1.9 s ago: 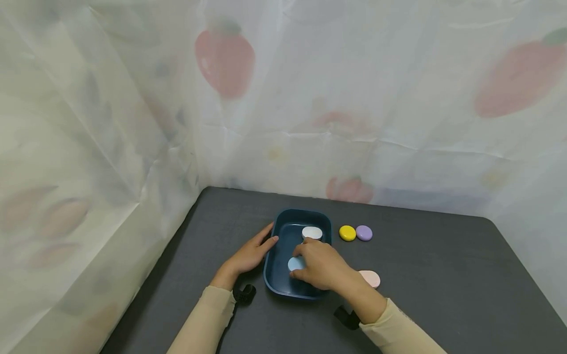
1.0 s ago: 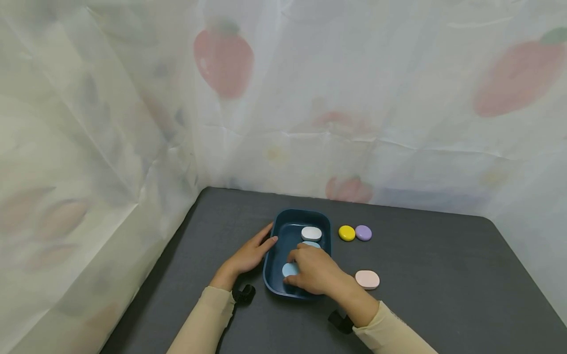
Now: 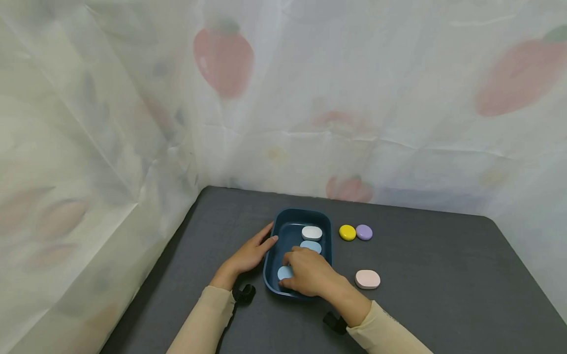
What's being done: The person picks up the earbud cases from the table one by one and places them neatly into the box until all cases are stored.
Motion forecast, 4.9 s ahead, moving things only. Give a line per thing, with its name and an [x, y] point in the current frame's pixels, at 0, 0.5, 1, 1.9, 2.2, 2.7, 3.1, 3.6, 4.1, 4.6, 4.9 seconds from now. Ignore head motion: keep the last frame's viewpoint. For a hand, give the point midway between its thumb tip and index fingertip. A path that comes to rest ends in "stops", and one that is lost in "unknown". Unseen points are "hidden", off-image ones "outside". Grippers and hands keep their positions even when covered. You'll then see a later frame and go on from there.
right hand: [275, 279] [274, 280] [272, 281] [271, 282] [271, 282] [272, 282] [271, 282] [272, 281] [273, 276] [279, 268] [285, 266]

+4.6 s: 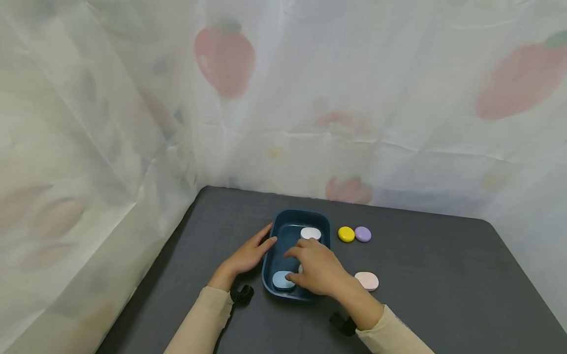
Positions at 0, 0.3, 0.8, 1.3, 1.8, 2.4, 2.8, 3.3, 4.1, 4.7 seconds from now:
right hand: [278, 270] [284, 267] [294, 264] [304, 261] [315, 258] [326, 258] [334, 261] [341, 267] [350, 284] [352, 289]

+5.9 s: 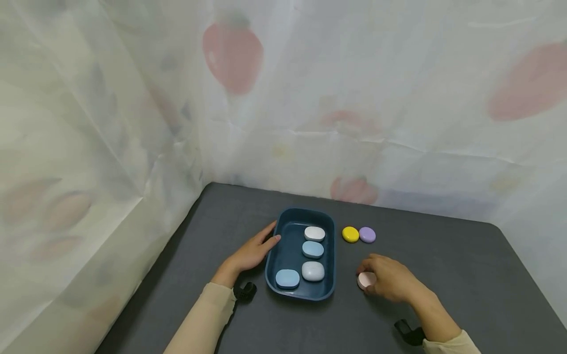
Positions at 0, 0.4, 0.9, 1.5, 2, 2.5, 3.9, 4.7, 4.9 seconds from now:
pink oval earbud case: [369, 281] [368, 279] [366, 277] [360, 271] [356, 267] [350, 265] [329, 260] [317, 259] [315, 258]
right hand: [356, 287] [355, 284] [353, 281] [347, 271] [343, 269] [337, 266] [314, 261] [304, 259] [302, 257]

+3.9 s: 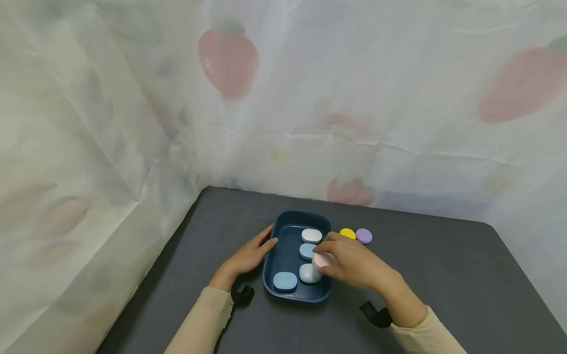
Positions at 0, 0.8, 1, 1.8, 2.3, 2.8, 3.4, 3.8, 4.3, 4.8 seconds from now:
pink oval earbud case: [325, 262] [314, 261] [311, 260] [306, 260] [304, 259] [300, 258] [297, 257] [293, 257] stops
right hand: [311, 263] [301, 261] [299, 259] [294, 260] [291, 259] [287, 258] [283, 257] [280, 257] stops

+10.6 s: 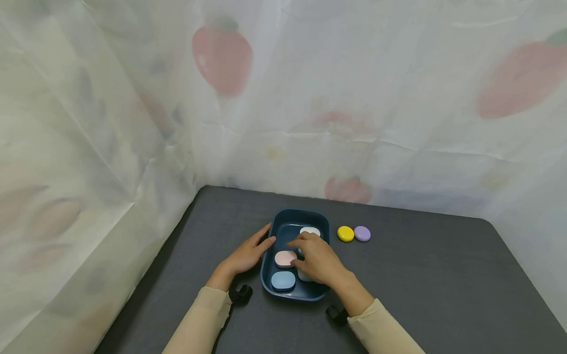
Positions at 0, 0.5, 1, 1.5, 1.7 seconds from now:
right hand: [283, 256] [287, 253] [291, 249] [297, 244] [299, 243]

